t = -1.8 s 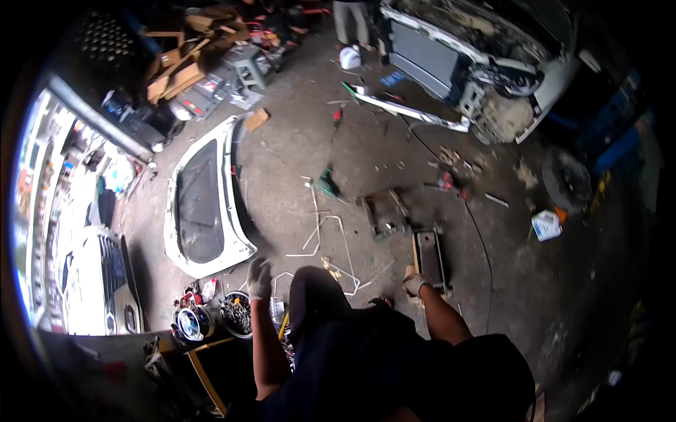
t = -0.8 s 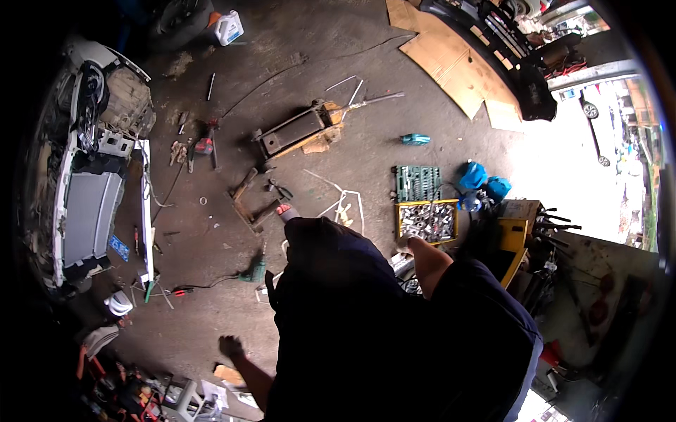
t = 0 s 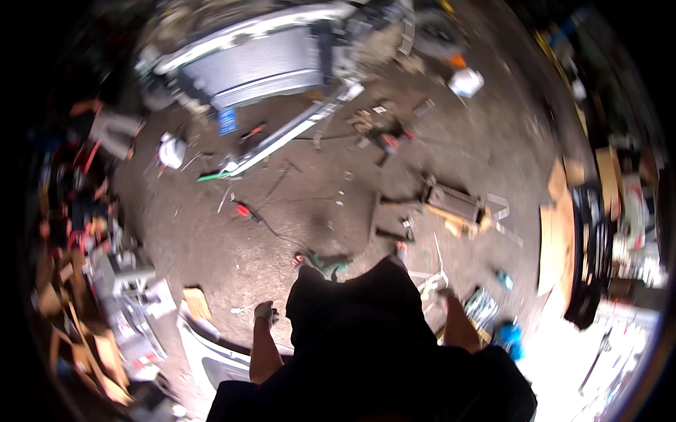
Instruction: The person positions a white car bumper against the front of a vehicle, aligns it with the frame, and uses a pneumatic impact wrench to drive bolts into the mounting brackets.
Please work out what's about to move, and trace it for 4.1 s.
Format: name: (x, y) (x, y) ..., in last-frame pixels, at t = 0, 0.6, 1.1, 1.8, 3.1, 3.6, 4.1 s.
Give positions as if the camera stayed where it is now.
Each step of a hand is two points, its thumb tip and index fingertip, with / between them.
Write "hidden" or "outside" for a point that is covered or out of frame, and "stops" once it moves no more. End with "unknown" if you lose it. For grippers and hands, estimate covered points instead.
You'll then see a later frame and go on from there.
white metal bumper beam: (296, 129) (296, 129) (296, 129) (296, 129) (314, 136) (285, 143) (280, 151)
left hand: (270, 301)/(270, 304) (246, 265)/(247, 267) (244, 216)/(245, 217) (292, 230)/(292, 233) (283, 142)/(278, 147) (282, 137)/(282, 137) (286, 134)/(281, 140)
right hand: (428, 293)/(425, 293) (407, 295)/(404, 295) (323, 172)/(320, 171) (301, 203)/(300, 202) (305, 153)/(309, 148) (308, 131)/(299, 129) (313, 135)/(305, 135)

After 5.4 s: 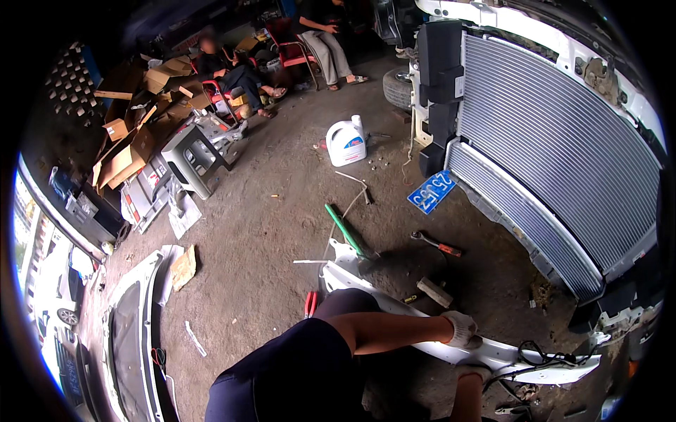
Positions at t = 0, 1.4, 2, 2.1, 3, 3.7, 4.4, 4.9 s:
white metal bumper beam: (449, 340) (454, 337) (455, 351) (448, 349) (465, 347) (478, 348) (486, 338) (503, 334)
blue license plate: (432, 191) (432, 191) (438, 188) (430, 183) (445, 203) stops
left hand: (477, 342)/(465, 337) (472, 338)/(464, 334) (439, 206)/(437, 206) (412, 183)/(416, 183) (439, 314)/(439, 311) (458, 314)/(434, 313) (460, 305)/(437, 301) (463, 294)/(444, 290)

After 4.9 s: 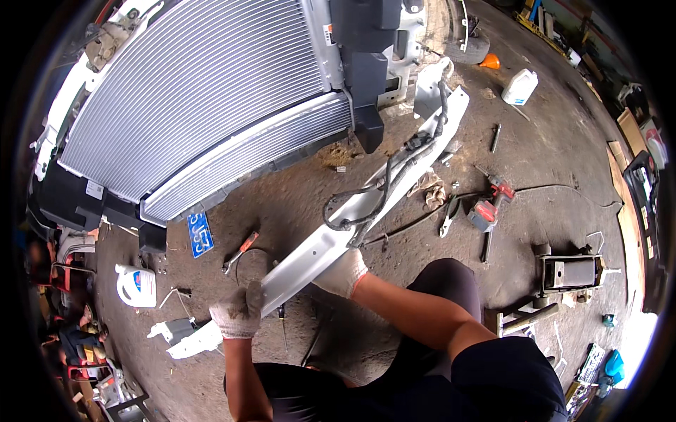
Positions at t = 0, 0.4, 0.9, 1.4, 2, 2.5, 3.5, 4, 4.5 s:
white metal bumper beam: (333, 237) (324, 214) (309, 214) (307, 206) (284, 205) (279, 199) (252, 162) (194, 184) (216, 182)
left hand: (257, 284)/(251, 295) (241, 275)/(236, 282) (228, 274)/(225, 280) (229, 266)/(223, 274) (213, 261)/(206, 274) (203, 261)/(197, 278) (170, 208)/(160, 194) (183, 165)/(172, 185) (105, 256)/(102, 269)
right hand: (308, 260)/(302, 250) (292, 258)/(285, 238) (286, 249)/(280, 232) (286, 240)/(274, 225) (279, 229)/(262, 219) (266, 237)/(254, 222) (279, 169)/(247, 171) (263, 153)/(254, 155) (303, 140)/(281, 133)

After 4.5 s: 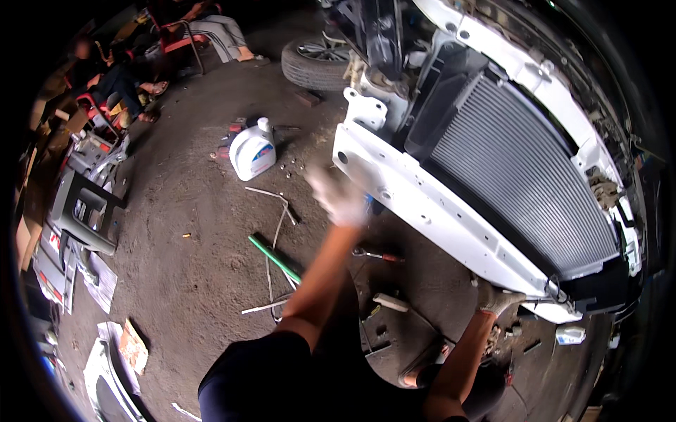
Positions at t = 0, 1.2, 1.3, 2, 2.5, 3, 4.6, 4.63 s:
white metal bumper beam: (449, 222) (452, 225) (450, 226) (476, 239) (503, 259) (545, 281) (458, 218) (458, 218)
left hand: (363, 164)/(335, 159) (320, 124)/(340, 129) (322, 123)/(342, 130) (351, 122)/(350, 124) (457, 209)/(444, 174) unknown
right hand: (527, 293)/(515, 264) (525, 291)/(510, 260) (524, 294)/(510, 263) (526, 308)/(519, 281) (497, 271)/(493, 270) (543, 289)/(530, 279) (528, 281)/(525, 271) (527, 283)/(524, 274)

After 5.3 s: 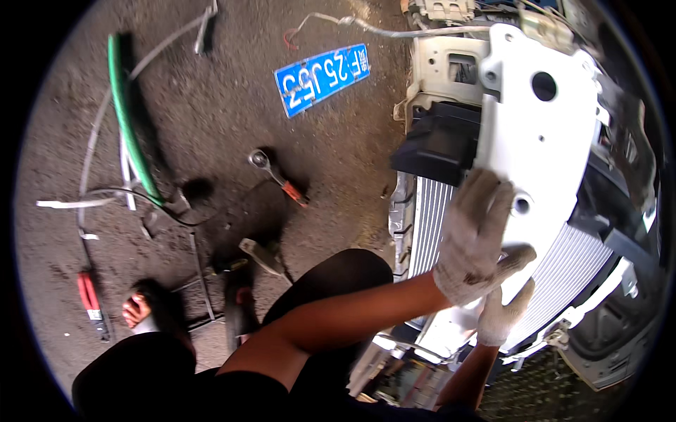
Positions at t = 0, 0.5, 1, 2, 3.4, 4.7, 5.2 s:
white metal bumper beam: (502, 269) (501, 269) (498, 273) (490, 247) (461, 329) (433, 282) (442, 296)
left hand: (535, 259)/(510, 179) (500, 242)/(477, 237) (498, 253)/(479, 242) (474, 229)/(448, 196) (516, 292)/(517, 269) (483, 297)/(489, 283) (473, 301)/(490, 304)
right hand: (495, 281)/(528, 276) (496, 297)/(520, 275) (495, 290)/(517, 277) (476, 262)/(512, 270) (481, 309)/(479, 314) (303, 351)/(303, 350) (320, 333)/(320, 331)

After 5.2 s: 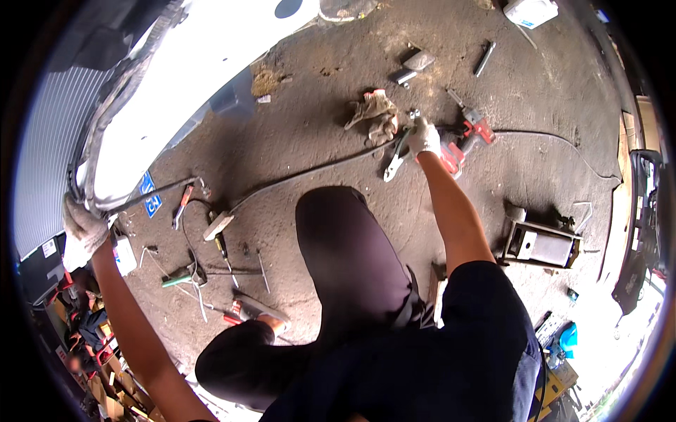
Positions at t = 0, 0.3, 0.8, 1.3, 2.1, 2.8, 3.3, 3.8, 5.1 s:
white metal bumper beam: (116, 174) (112, 173) (130, 153) (113, 175) (116, 170) (115, 172) (118, 167) (116, 170) (118, 157)
left hand: (83, 193)/(67, 194) (78, 210)/(63, 206) (80, 188)/(78, 182) (80, 186)/(81, 188) (85, 179)/(84, 180) (82, 180)/(81, 181) (86, 176)/(85, 178) (85, 178)/(84, 179) (82, 173)/(80, 165)
right hand: (414, 128)/(415, 123) (411, 114)/(411, 108) outside outside outside outside outside outside unknown

